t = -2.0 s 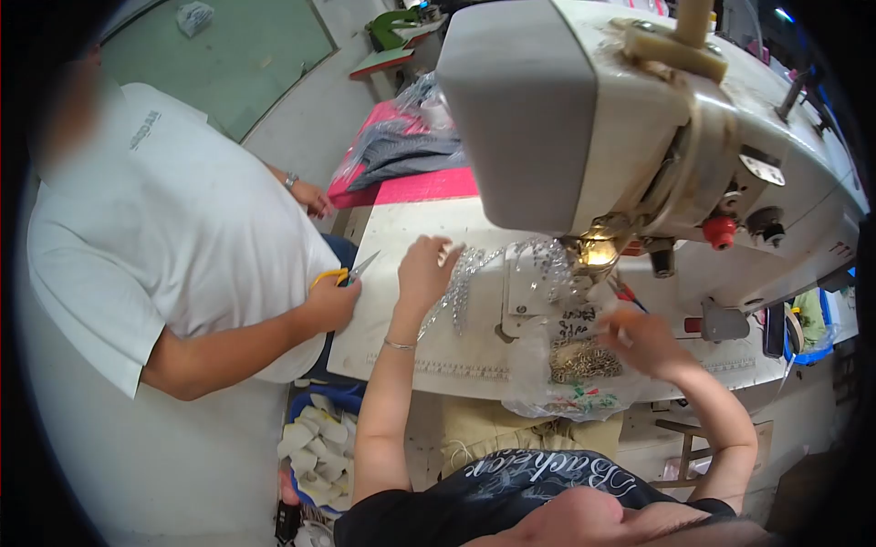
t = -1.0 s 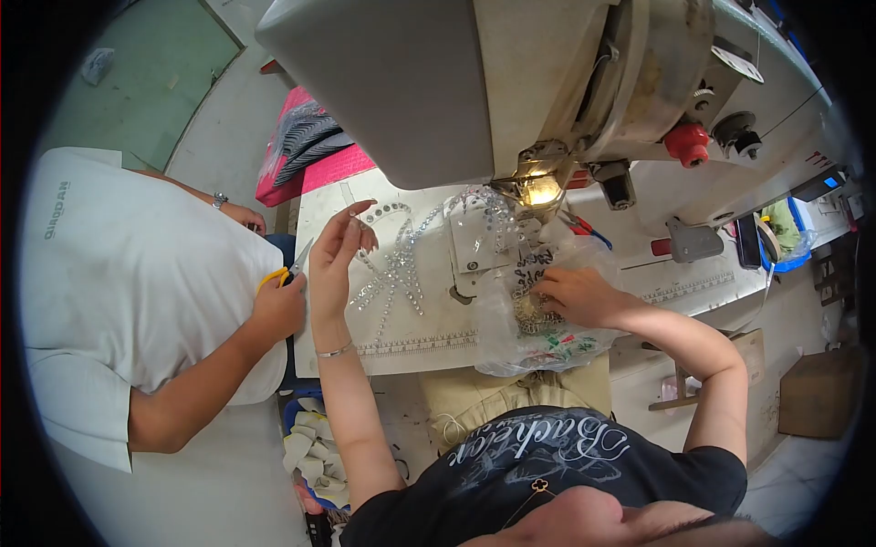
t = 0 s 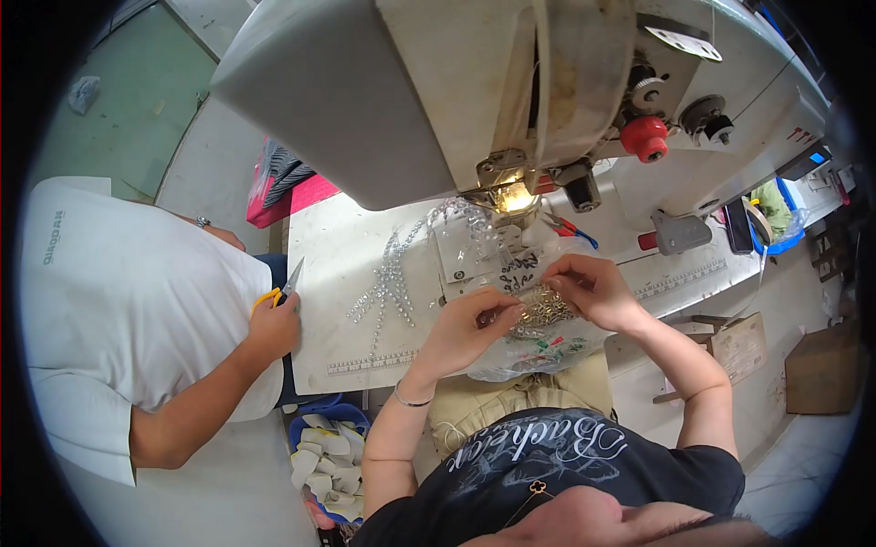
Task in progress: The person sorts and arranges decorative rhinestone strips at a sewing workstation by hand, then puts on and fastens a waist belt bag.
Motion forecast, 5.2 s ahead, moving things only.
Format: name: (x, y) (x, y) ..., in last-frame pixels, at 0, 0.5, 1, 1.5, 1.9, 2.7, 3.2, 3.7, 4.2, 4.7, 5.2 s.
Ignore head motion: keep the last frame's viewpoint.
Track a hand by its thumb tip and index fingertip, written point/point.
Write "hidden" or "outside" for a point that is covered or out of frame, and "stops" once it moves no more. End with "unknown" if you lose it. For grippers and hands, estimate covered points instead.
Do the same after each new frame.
silver rhinestone strip: (526, 309) (525, 312) (527, 316) (536, 327) (518, 273) (488, 235) stops
left hand: (514, 315)/(520, 308) (518, 315)/(520, 310) (519, 313)/(519, 307) (523, 307)/(525, 303) (514, 284)/(510, 279) (478, 212)/(475, 195) (474, 214)/(472, 194) (470, 208)/(474, 187) (473, 208)/(477, 180) (478, 219)/(479, 193) (470, 213)/(477, 186)
right hand: (553, 286)/(544, 276) (538, 297)/(529, 281) (537, 299)/(528, 287) (544, 291)/(538, 279) (534, 269)/(534, 260) (548, 217)/(549, 201) (539, 215)/(545, 197) (530, 213)/(543, 196) (527, 211)/(514, 190) (542, 216)/(544, 196) (539, 211)/(563, 196)

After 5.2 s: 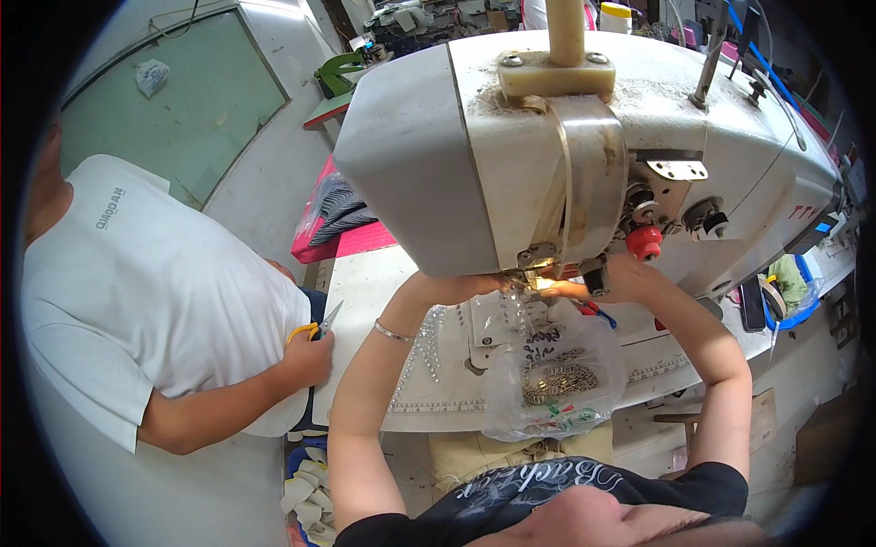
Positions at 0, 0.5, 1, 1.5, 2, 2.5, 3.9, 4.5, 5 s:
silver rhinestone strip: hidden hidden (416, 332) (406, 291) (521, 388) (540, 399) (538, 354) (520, 316) (516, 315)
left hand: (505, 287)/(514, 264) (413, 310)/(397, 309) (417, 339)/(398, 334) (397, 316)/(395, 310) (513, 386)/(516, 381) (533, 403)/(532, 396) (534, 358)/(533, 349) (514, 300)/(515, 279) (508, 297)/(513, 274)
right hand: (565, 290)/(588, 278) (566, 351)/(565, 334) (552, 382)/(551, 377) (562, 339)/(558, 344) (561, 362)/(558, 345) (552, 384)/(552, 371) (556, 348)/(554, 334) (553, 313)/(567, 294) (562, 306)/(572, 286)

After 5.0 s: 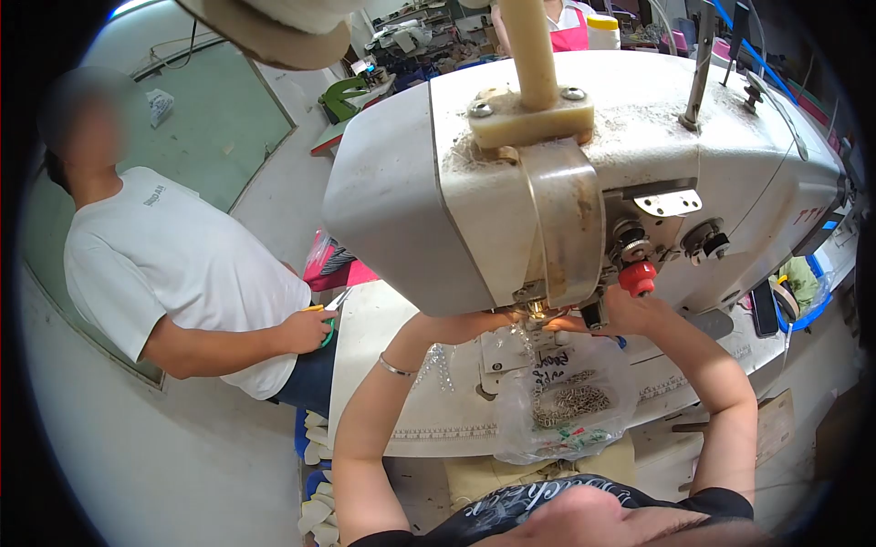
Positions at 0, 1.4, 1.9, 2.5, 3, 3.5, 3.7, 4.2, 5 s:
silver rhinestone strip: hidden hidden hidden (430, 353) (414, 336) (518, 422) (532, 412) (542, 408) (542, 397)
left hand: (515, 320)/(519, 298) (512, 325)/(515, 299) (515, 323)/(520, 297) (439, 351)/(423, 346) (412, 351)/(409, 350) (504, 412)/(513, 399) (524, 409)/(532, 399) (528, 397)/(530, 394) (533, 402)/(533, 399)
right hand: (569, 326)/(580, 306) (561, 321)/(560, 296) (572, 319)/(576, 299) (569, 412)/(567, 399) (559, 405)/(558, 399) (561, 382)/(558, 385) (566, 388)/(557, 382) (569, 375)/(562, 370) (560, 372)/(560, 350)

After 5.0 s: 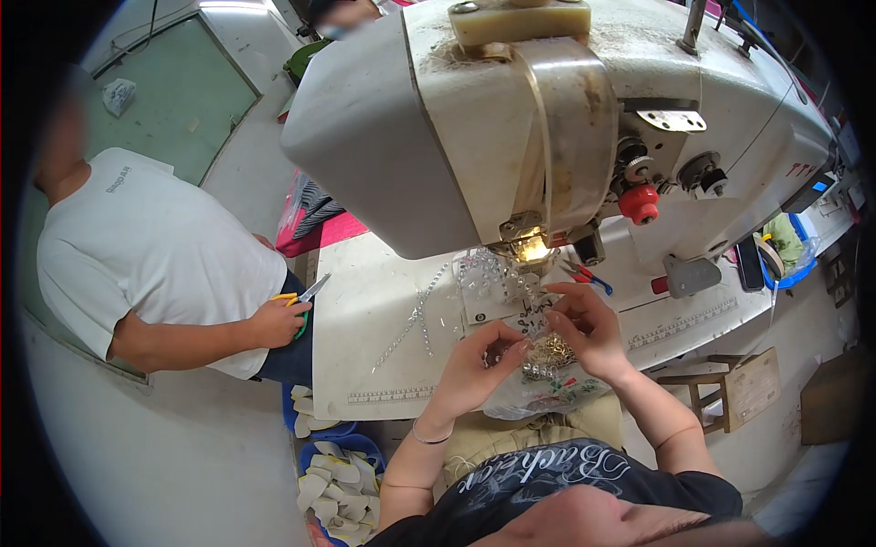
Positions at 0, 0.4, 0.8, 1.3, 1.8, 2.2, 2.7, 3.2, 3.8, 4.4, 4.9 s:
silver rhinestone strip: (534, 345) (539, 350) (541, 354) (538, 350) (542, 347) (546, 336) (524, 289) (511, 286) stops
left hand: (525, 351)/(524, 348) (527, 351)/(524, 347) (529, 350)/(528, 347) (530, 348)/(529, 343) (529, 348)/(532, 339) (533, 329)/(536, 322) (508, 266)/(507, 254) (498, 266)/(499, 252) (499, 266)/(499, 250) (495, 260)/(499, 234) (498, 267)/(501, 240)
right hand: (551, 317)/(549, 294) (550, 326)/(546, 307) (550, 329)/(548, 312) (545, 333)/(542, 316) (548, 332)/(543, 310) (553, 311)/(552, 297) (548, 276)/(553, 261) (550, 274)/(550, 248) stops

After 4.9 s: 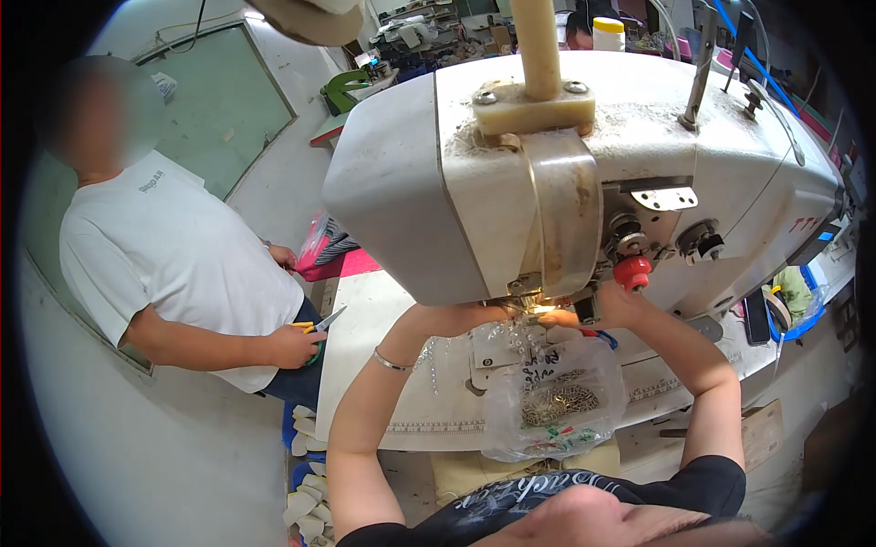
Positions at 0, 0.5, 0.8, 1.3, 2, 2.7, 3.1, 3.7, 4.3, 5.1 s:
silver rhinestone strip: (433, 368) (433, 368) (433, 368) (430, 347) (355, 332) (536, 393) (540, 393) (531, 411) (540, 394) (548, 385)
left hand: (508, 319)/(513, 293) (510, 315)/(515, 287) (495, 304)/(492, 276) (431, 363)/(415, 353) (363, 336)/(368, 320) (536, 407)/(547, 397) (547, 408)/(550, 398) (526, 400)/(534, 386) (539, 395)/(538, 389) (547, 397)/(545, 391)
right hand: (554, 322)/(563, 298) (554, 324)/(583, 304) (556, 317)/(575, 297) (543, 415)/(539, 406) (553, 394)/(553, 389) (564, 372)/(557, 367) (581, 368)/(572, 368) (591, 365)/(581, 365) (577, 366)/(568, 338) (569, 385)/(552, 368)

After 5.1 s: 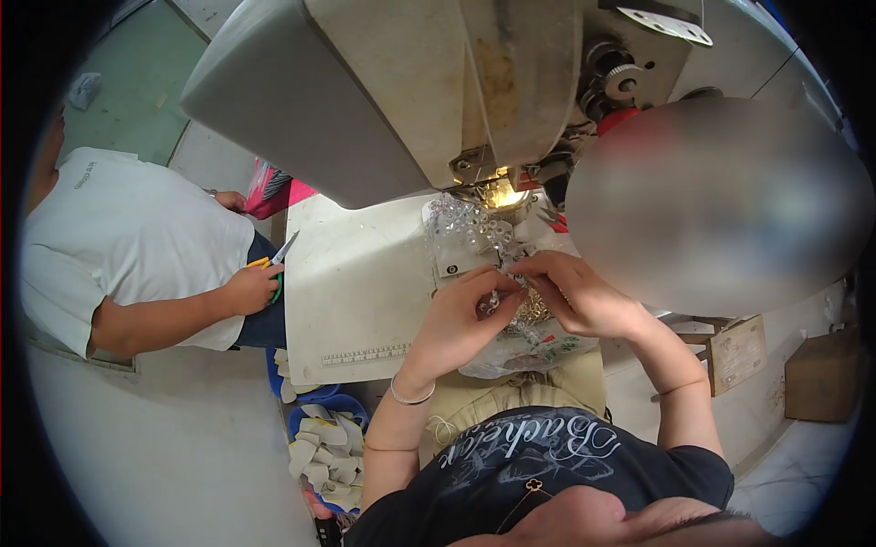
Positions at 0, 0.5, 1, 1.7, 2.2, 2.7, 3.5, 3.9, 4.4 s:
silver rhinestone strip: (516, 287) (524, 295) (513, 248) (488, 238) (484, 237) (484, 232) (479, 228) (483, 228) (493, 223)
left hand: (517, 301)/(514, 295) (514, 305)/(513, 289) (502, 258)/(500, 247) (474, 218)/(473, 200) (467, 214)/(465, 193) (464, 215)/(465, 189) (456, 209)/(461, 161) (465, 203)/(467, 172) (474, 214)/(467, 160)
right hand: (541, 286)/(519, 267) (540, 292)/(521, 273) (526, 255)/(526, 237) (530, 211)/(529, 197) (530, 214)/(532, 193) (524, 218)/(528, 192) (523, 210)/(525, 188) (528, 208)/(534, 188) (532, 202)/(534, 181)

